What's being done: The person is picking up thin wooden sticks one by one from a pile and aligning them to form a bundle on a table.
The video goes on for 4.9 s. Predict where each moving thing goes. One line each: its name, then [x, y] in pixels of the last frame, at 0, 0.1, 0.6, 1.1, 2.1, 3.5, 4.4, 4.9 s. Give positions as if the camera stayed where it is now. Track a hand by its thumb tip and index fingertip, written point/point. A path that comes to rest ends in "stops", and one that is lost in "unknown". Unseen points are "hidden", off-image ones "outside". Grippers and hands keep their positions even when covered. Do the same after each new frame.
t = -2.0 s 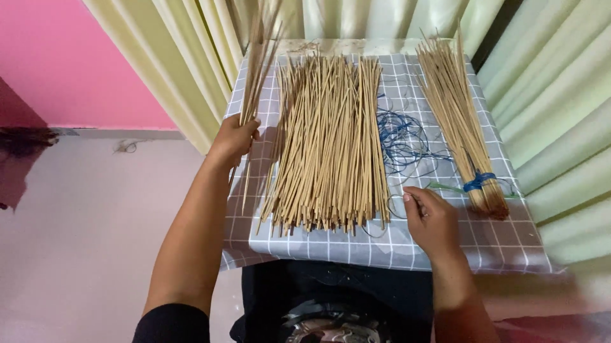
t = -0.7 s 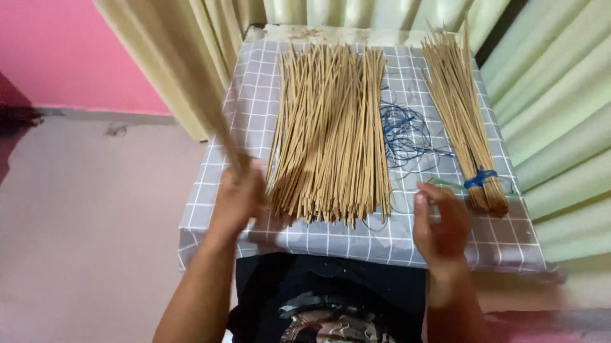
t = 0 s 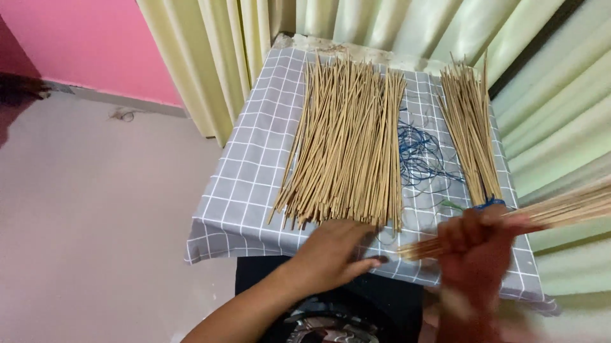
large untied bunch of thin wooden sticks: [539, 215] [554, 209] [538, 168] [547, 154] [559, 177] [490, 139] [526, 172] [532, 174]
thin wooden stick: hidden hidden hidden hidden [356, 125] [406, 127] [461, 155] hidden
left hand: [378, 258]/[372, 226] [348, 236]/[343, 224] [300, 163]/[288, 175] [329, 185]/[324, 182] [329, 186]/[321, 183] [364, 224]/[365, 216] [343, 216]/[352, 220] [387, 250]/[388, 239]
right hand: [519, 215]/[488, 228] [536, 207]/[508, 227] [457, 222]/[451, 234] [456, 216]/[448, 238] [472, 220]/[459, 220] [391, 203]/[381, 207] [412, 206]/[399, 205] [403, 214]/[396, 218]

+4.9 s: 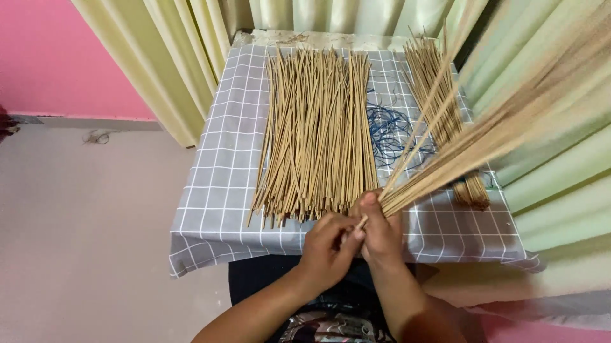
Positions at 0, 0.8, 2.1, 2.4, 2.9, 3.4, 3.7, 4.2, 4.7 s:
large untied bunch of thin wooden sticks: [482, 138] [524, 163] [532, 153] [535, 155] [525, 156] [512, 157] [521, 154] stops
small bunch of thin wooden sticks: hidden hidden [260, 117] [244, 111] [207, 73] [200, 91] [257, 113] [276, 103] [278, 98]
left hand: [360, 235]/[359, 224] [292, 195]/[287, 197] [261, 141]/[248, 139] [247, 127]/[249, 133] [217, 86]/[225, 96] [230, 132]/[236, 135] [264, 140]/[257, 147] [269, 134]/[259, 138] [274, 139]/[266, 145]
right hand: [370, 197]/[366, 202] [448, 195]/[445, 206] [437, 197]/[432, 220] [439, 196]/[434, 223] [437, 197]/[431, 224] [435, 195]/[431, 217] [435, 198]/[434, 217] [435, 199]/[433, 209] [431, 198]/[431, 217]

